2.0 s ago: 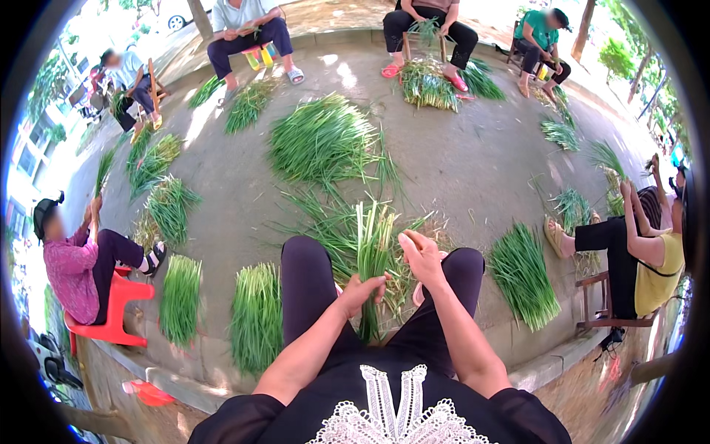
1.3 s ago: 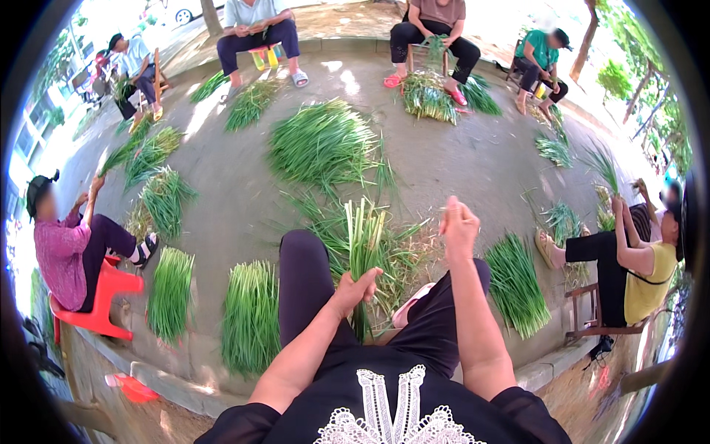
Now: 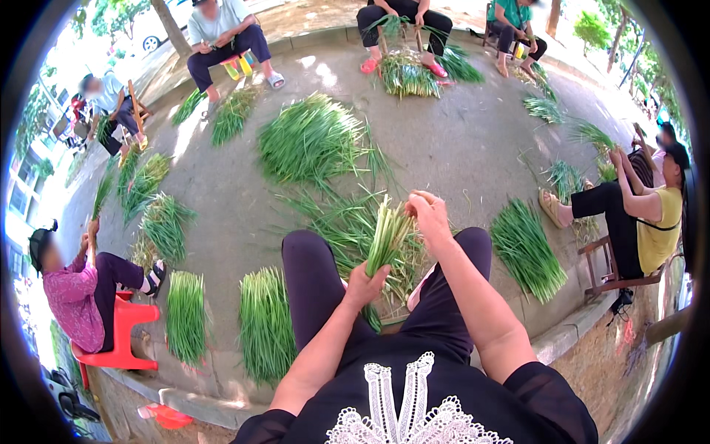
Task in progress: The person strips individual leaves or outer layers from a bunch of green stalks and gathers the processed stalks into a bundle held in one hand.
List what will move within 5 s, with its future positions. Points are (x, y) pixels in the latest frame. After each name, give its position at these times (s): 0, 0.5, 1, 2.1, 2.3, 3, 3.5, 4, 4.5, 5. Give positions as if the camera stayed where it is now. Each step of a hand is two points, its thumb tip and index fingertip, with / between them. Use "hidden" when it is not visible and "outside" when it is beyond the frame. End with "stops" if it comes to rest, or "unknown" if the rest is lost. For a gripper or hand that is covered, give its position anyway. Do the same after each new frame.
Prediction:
bunch of green stalks: (379, 254) (378, 251) (375, 252) (362, 250) (362, 250) (369, 252) (376, 256) (377, 256) (371, 250) (371, 254)
left hand: (387, 267)/(386, 269) (386, 264)/(387, 267) (385, 264)/(382, 261) (371, 254)/(382, 257) (373, 255)/(384, 258) (382, 261)/(388, 262) (386, 269)/(395, 274) (387, 269)/(395, 275) (380, 261)/(388, 263) (383, 267)/(390, 270)
right hand: (412, 197)/(406, 201) (427, 197)/(435, 181) (378, 220)/(380, 201) (393, 241)/(395, 241) (392, 245)/(392, 240) (405, 231)/(406, 244) (408, 223)/(399, 223) (443, 204)/(437, 204) (413, 226)/(418, 218) (402, 223)/(400, 213)

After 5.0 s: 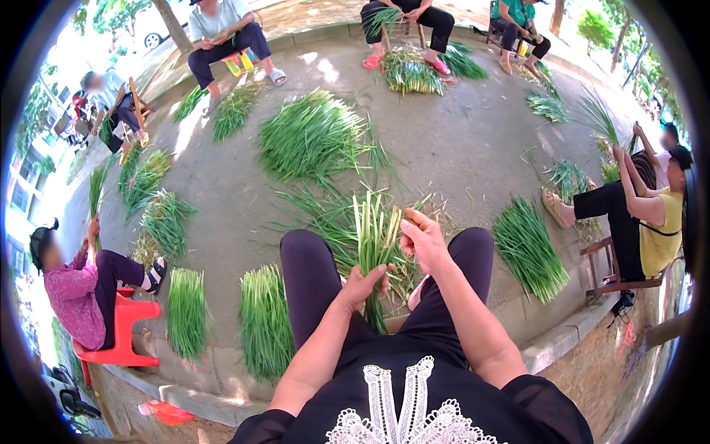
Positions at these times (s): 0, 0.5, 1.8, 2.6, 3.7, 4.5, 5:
bunch of green stalks: (372, 253) (364, 251) (368, 253) (369, 255) (357, 252) stops
left hand: (383, 266)/(390, 269) (380, 259)/(384, 262) (382, 264)/(386, 267) (381, 267)/(385, 268) (377, 257)/(377, 257) (377, 258)/(384, 262) (373, 255)/(378, 262)
right hand: (403, 222)/(401, 212) (490, 207)/(493, 203) (431, 226)/(433, 215) (399, 232)/(398, 224) (387, 229)/(394, 211) (397, 237)/(403, 213) (410, 234)/(418, 211)

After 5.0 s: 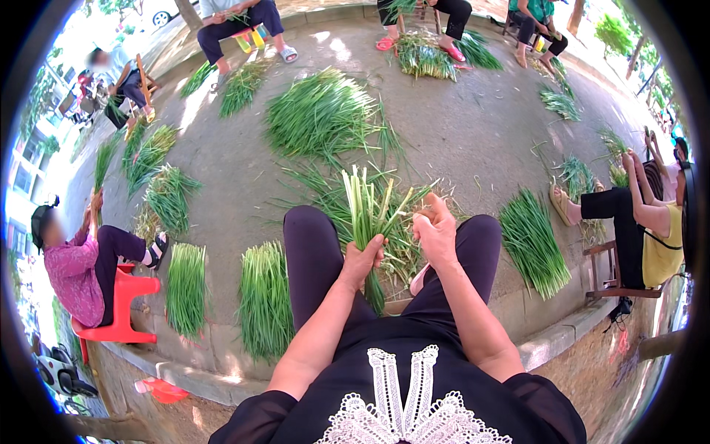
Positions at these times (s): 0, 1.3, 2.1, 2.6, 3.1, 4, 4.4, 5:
bunch of green stalks: (367, 228) (337, 143) (339, 240) (353, 239) (351, 239) (353, 241) (350, 240) (342, 237)
left hand: (380, 236)/(384, 243) (355, 165)/(343, 178) (354, 248)/(351, 260) (366, 253)/(360, 263) (365, 253)/(359, 264) (366, 254)/(360, 264) (364, 253)/(359, 263) (356, 250)/(356, 260)
right hand: (419, 216)/(428, 194) (441, 154)/(437, 141) (389, 214)/(390, 203) (383, 224)/(388, 210) (414, 206)/(414, 208) (393, 215)/(393, 215) (430, 200)/(428, 198) (409, 231)/(411, 213)

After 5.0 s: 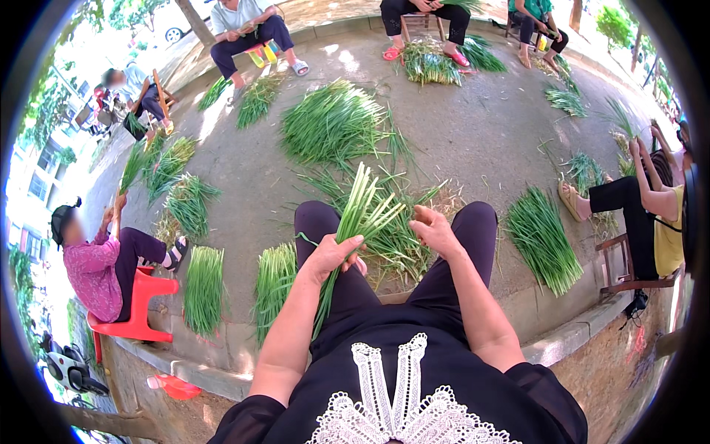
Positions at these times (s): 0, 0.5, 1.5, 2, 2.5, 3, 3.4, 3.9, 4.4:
right hand: (412, 223)/(415, 207) (395, 222)/(407, 199) (394, 215)/(413, 199) (401, 211)/(410, 198) (403, 212)/(410, 197) (413, 213)/(417, 196) (404, 213)/(412, 186) (405, 218)/(409, 192) (406, 223)/(405, 197)

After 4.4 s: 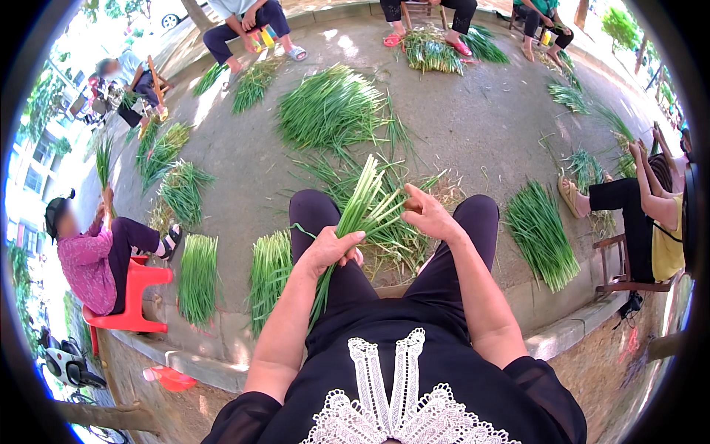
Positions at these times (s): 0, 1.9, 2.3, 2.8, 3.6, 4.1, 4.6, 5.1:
right hand: (405, 214)/(405, 187) (403, 207)/(411, 179) (406, 209)/(407, 186) (412, 207)/(416, 184) (411, 202)/(420, 178) (405, 201)/(414, 179) (405, 205)/(410, 186) (400, 213)/(406, 192)

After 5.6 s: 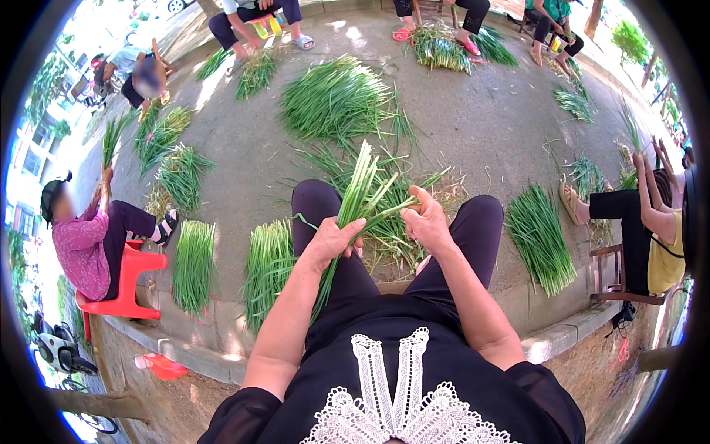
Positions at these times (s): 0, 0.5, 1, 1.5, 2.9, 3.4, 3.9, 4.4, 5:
right hand: (405, 212)/(409, 189) (397, 218)/(402, 190) (425, 210)/(431, 184) (387, 209)/(393, 185) (417, 197)/(426, 176) (414, 188)/(425, 166) (385, 201)/(397, 175) (380, 200)/(383, 170) (375, 203)/(383, 172)

